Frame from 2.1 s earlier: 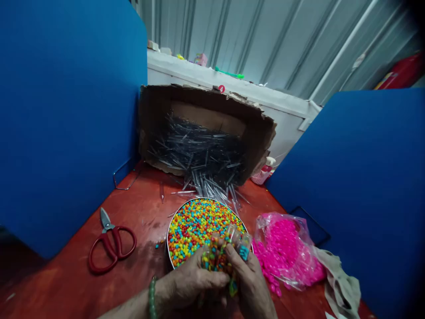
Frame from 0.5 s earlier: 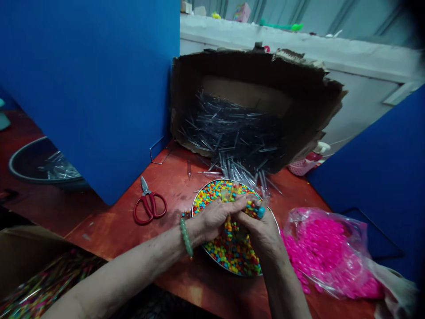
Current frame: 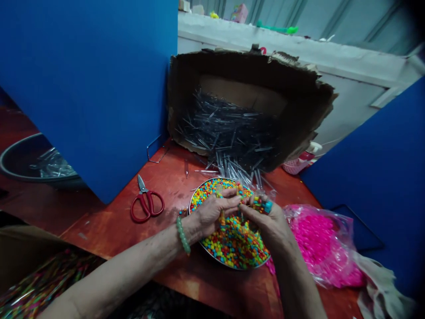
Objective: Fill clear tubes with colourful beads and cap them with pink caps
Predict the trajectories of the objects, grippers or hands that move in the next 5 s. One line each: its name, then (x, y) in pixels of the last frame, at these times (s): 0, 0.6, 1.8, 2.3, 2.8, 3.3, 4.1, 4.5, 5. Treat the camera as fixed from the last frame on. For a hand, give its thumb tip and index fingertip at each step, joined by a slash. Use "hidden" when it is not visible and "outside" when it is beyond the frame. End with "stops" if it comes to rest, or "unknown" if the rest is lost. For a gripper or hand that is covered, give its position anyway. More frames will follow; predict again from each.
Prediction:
bundle of bead-filled clear tubes: (248, 213) (258, 214) (280, 213) (271, 209) (269, 210) (272, 218) (268, 217) (268, 218) (276, 219)
left hand: (244, 199)/(244, 193) (239, 221)/(239, 207) (267, 198)/(259, 195) (270, 200)/(262, 198) (261, 199)/(252, 196) (248, 216)/(243, 211) (244, 217)/(243, 211) stops
right hand: (239, 205)/(241, 204) (256, 228)/(255, 220) (268, 211)/(268, 200) (256, 211)/(256, 206) (254, 205)/(253, 207) (257, 225)/(259, 223) (255, 227)/(258, 227) stops

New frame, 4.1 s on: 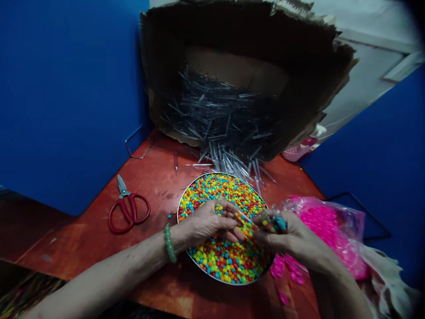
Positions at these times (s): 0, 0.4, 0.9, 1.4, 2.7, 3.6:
bundle of bead-filled clear tubes: (271, 224) (272, 225) (281, 227) (295, 223) (256, 212) (255, 231)
left hand: (242, 225)/(240, 216) (242, 224)/(240, 215) (239, 226)/(243, 218) (246, 219)/(245, 212) (250, 188)/(263, 184) (266, 275)/(273, 254)
right hand: (256, 238)/(259, 235) (258, 238)/(259, 236) (259, 238)/(259, 236) (279, 222)/(275, 212) (239, 203)/(234, 197) (241, 227)/(237, 210)

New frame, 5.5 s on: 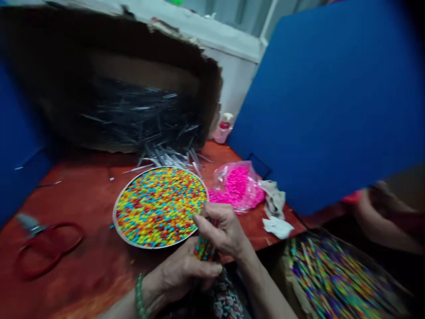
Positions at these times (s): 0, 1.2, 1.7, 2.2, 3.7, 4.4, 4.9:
bundle of bead-filled clear tubes: (207, 243) hidden hidden (212, 267) (208, 245) (200, 249) (203, 247)
right hand: (197, 218)/(211, 232) (296, 290)/outside unknown

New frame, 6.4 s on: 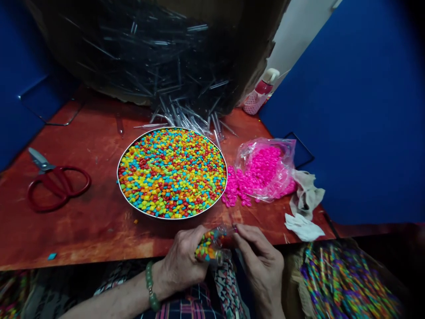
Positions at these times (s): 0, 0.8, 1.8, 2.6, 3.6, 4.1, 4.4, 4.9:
bundle of bead-filled clear tubes: (211, 246) (213, 248) (211, 244) (212, 256) (210, 241) (206, 235) (204, 236) (206, 245)
pink cap: (235, 229) (236, 231) (233, 226) (240, 253) (240, 243) (237, 235) (239, 240) (241, 264)
left hand: (211, 248)/(208, 252) (208, 250)/(210, 250) (207, 246)/(207, 246) (207, 260)/(209, 256) (215, 252)/(210, 250) (215, 253)/(209, 249) (215, 256)/(208, 256) (215, 266)/(211, 267)
right hand: (236, 236)/(236, 230) (237, 235)/(238, 232) (226, 236)/(232, 226) (241, 254)/(235, 245) (243, 233)/(238, 229) (245, 205)/(247, 204) (248, 213)/(248, 211) (227, 236)/(227, 233)

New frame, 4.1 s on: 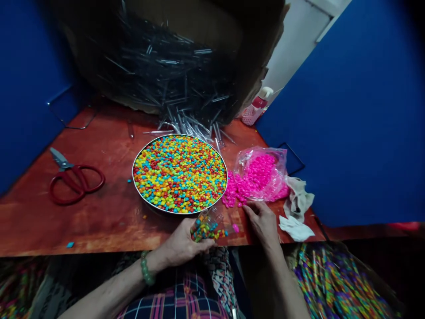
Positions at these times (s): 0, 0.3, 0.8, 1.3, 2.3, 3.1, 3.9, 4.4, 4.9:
pink cap: (236, 229) (238, 233) (239, 253) (238, 250) (238, 248) hidden (238, 242) (235, 231) (239, 243)
left hand: (217, 243)/(211, 242) (217, 246)/(210, 247) (218, 254)/(213, 257) (217, 252)/(211, 257) (221, 249)/(214, 253) (224, 242)/(215, 248) (221, 246)/(213, 247) (216, 246)/(214, 240) (217, 251)/(213, 246)
right hand: (243, 205)/(244, 206) (246, 212)/(245, 212) (227, 229)/(227, 227) (229, 229)/(228, 227) (227, 227)/(229, 224) (229, 227)/(230, 221) (226, 228)/(225, 219) (226, 203)/(224, 204) (233, 216)/(228, 212)

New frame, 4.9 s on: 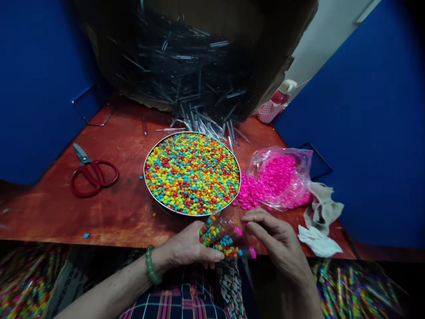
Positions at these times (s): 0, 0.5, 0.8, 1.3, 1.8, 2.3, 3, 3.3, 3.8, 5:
bundle of bead-filled clear tubes: (218, 237) (219, 241) (219, 247) (215, 249) (219, 244) (219, 254) (217, 248) (219, 248) (220, 262) (214, 290)
pink cap: (252, 253) (250, 253) hidden hidden hidden hidden hidden hidden (249, 282) outside
pink cap: (238, 231) hidden hidden hidden hidden (237, 240) (230, 233) (234, 237) (245, 249) (239, 296)
left hand: (228, 260)/(223, 252) (226, 261)/(215, 257) (223, 264)/(214, 260) (218, 263)/(207, 260) (221, 263)/(213, 258) (221, 283)/(210, 272) (219, 273)/(208, 264) (222, 273)/(214, 266) (218, 291)/(210, 280) (216, 314)/(212, 315)
right hand: (246, 222)/(241, 217) (236, 228)/(235, 231) (235, 232)/(233, 234) (234, 245)/(228, 233) (235, 241)/(233, 236) (236, 248)/(237, 242) (232, 248)/(230, 237) (234, 248)/(234, 240) (247, 253)/(245, 251) (241, 297)/(235, 285)

